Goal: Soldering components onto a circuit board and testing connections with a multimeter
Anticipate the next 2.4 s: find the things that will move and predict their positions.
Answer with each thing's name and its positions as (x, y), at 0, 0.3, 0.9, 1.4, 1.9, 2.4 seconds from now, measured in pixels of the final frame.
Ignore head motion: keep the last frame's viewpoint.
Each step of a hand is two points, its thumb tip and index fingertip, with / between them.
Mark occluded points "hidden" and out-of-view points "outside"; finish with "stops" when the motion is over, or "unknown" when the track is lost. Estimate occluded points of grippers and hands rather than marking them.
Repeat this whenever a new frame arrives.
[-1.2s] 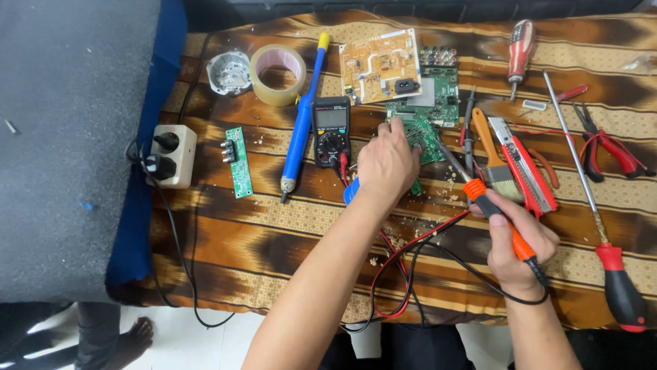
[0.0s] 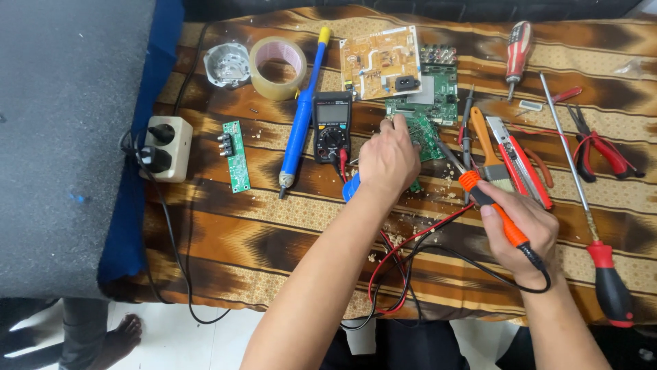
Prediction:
right hand: (490, 205)/(484, 186) (495, 207)/(489, 190) (495, 211)/(489, 192) (503, 206)/(494, 185) (500, 215)/(493, 192) (501, 216)/(493, 191)

